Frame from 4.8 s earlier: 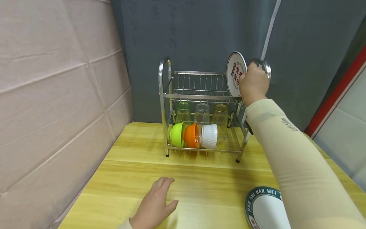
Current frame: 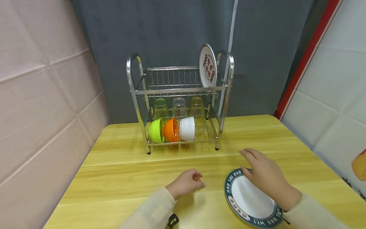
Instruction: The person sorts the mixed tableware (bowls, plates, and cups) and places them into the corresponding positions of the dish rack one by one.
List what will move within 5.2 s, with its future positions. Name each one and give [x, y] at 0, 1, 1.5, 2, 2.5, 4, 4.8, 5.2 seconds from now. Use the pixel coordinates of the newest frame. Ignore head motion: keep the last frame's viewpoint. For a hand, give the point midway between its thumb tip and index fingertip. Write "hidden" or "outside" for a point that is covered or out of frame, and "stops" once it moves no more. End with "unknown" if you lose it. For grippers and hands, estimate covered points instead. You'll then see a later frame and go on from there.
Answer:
teal-rimmed plate with lettering: [253, 198] [253, 198] [253, 196] [253, 196] [254, 196] [242, 196] [222, 190] [214, 188]
left hand: [204, 184] [225, 189] [228, 192] [230, 193] [229, 192] [216, 194] [198, 189] [190, 188]
right hand: [242, 161] [243, 172] [242, 173] [243, 173] [243, 174] [241, 175] [236, 175] [234, 174]

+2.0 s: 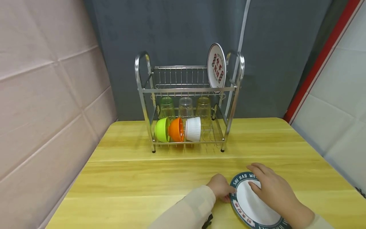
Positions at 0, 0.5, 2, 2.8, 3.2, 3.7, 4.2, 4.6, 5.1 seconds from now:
teal-rimmed plate with lettering: [260, 202] [260, 202] [247, 201] [226, 194] [218, 191] [211, 189] [206, 187] [203, 186] [199, 184]
left hand: [234, 196] [233, 196] [221, 197] [201, 190] [194, 189] [187, 188] [183, 186] [180, 185] [177, 184]
right hand: [249, 178] [249, 178] [247, 179] [241, 179] [240, 178] [237, 178] [234, 179] [233, 179] [228, 179]

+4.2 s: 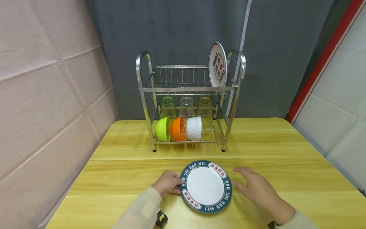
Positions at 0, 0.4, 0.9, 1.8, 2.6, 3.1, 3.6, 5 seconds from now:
teal-rimmed plate with lettering: [206, 186] [202, 185] [199, 183] [196, 183] [195, 183] [195, 183] [195, 183] [196, 167]
left hand: [183, 185] [180, 185] [177, 183] [171, 186] [174, 190] [174, 189] [174, 189] [176, 179]
right hand: [235, 179] [233, 179] [228, 179] [221, 179] [220, 179] [219, 178] [220, 177] [216, 169]

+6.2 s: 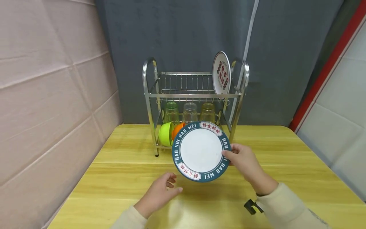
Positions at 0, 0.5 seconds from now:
teal-rimmed plate with lettering: [201, 151] [203, 134]
right hand: [223, 152] [225, 137]

